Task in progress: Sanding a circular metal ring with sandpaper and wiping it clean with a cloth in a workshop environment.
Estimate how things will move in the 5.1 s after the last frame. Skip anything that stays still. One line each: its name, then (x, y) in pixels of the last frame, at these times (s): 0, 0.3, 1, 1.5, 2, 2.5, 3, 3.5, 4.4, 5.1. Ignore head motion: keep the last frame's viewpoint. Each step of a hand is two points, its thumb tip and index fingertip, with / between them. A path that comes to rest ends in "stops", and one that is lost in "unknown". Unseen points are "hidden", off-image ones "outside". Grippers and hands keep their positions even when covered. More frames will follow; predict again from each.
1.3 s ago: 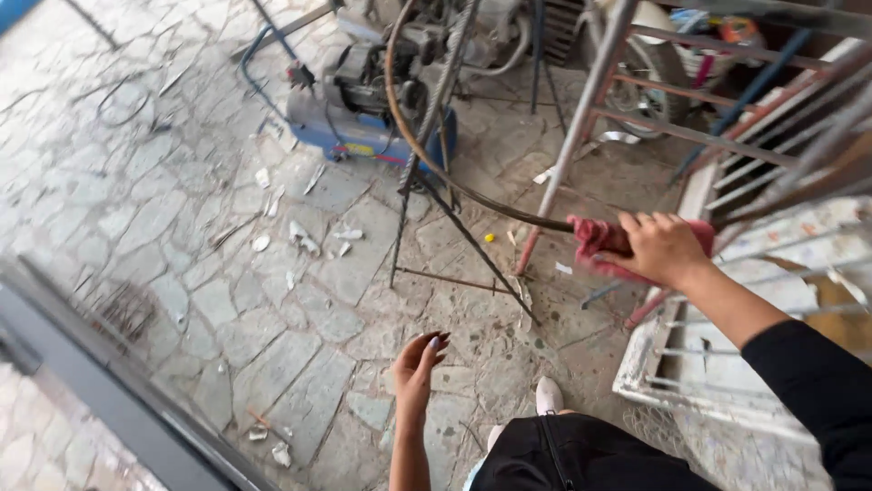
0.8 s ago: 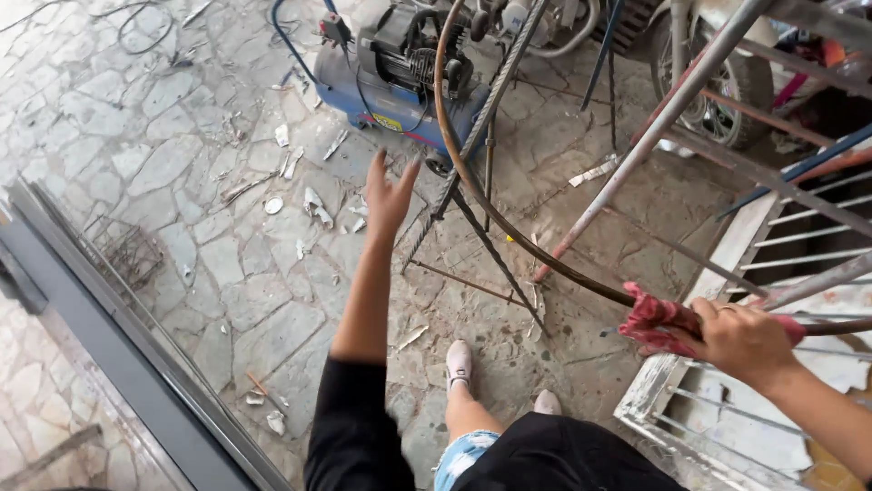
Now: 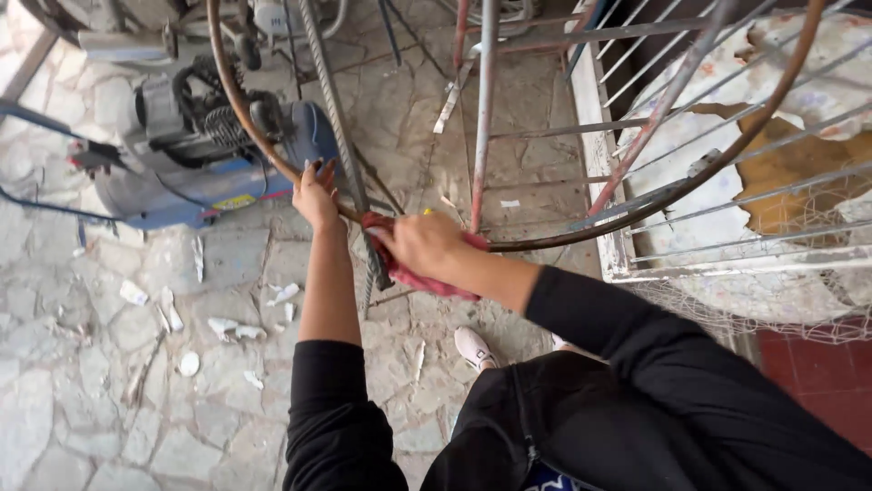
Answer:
red cloth: (416, 266) (453, 269) (405, 261) (408, 253) (448, 240) (611, 216) (412, 259) (589, 216) (539, 247) (447, 256)
large rusty metal ring: (545, 243) (577, 245) (565, 232) (555, 240) (401, 215) (470, 233) (359, 207) (465, 222) (447, 229) (389, 225)
right hand: (373, 244)/(411, 250) (472, 275)/(496, 262) (383, 242)/(412, 240) (409, 246)/(407, 233) (440, 253)/(438, 230) (619, 191)/(634, 189) (379, 223)/(408, 216) (556, 198)/(571, 202) (528, 246)/(523, 221) (458, 262)/(467, 238)

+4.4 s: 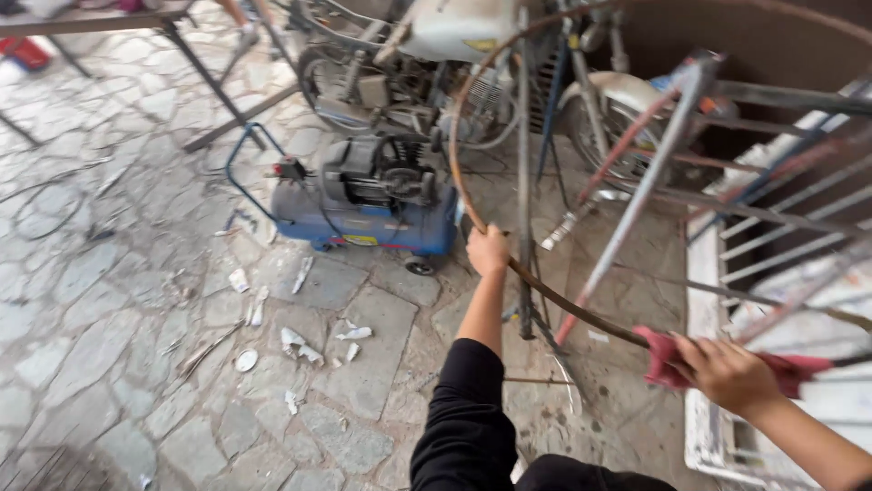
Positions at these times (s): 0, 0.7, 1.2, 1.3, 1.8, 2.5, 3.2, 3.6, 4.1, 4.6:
red cloth: (674, 359) (589, 331) (650, 365) (586, 338) (719, 355) (741, 341) (575, 331) (762, 341) (662, 347) (594, 320)
large rusty metal ring: (579, 314) (531, 291) (563, 304) (532, 286) (581, 323) (594, 319) (523, 281) (595, 320) (549, 304) (544, 302)
right hand: (662, 354)/(663, 329) (599, 340)/(611, 322) (601, 307)/(598, 318) (552, 285)/(548, 300) (752, 324)/(774, 334) (687, 308)/(712, 316) (572, 297)/(585, 322) (772, 345)/(767, 319) (567, 307)/(586, 330) (573, 321)/(584, 313)

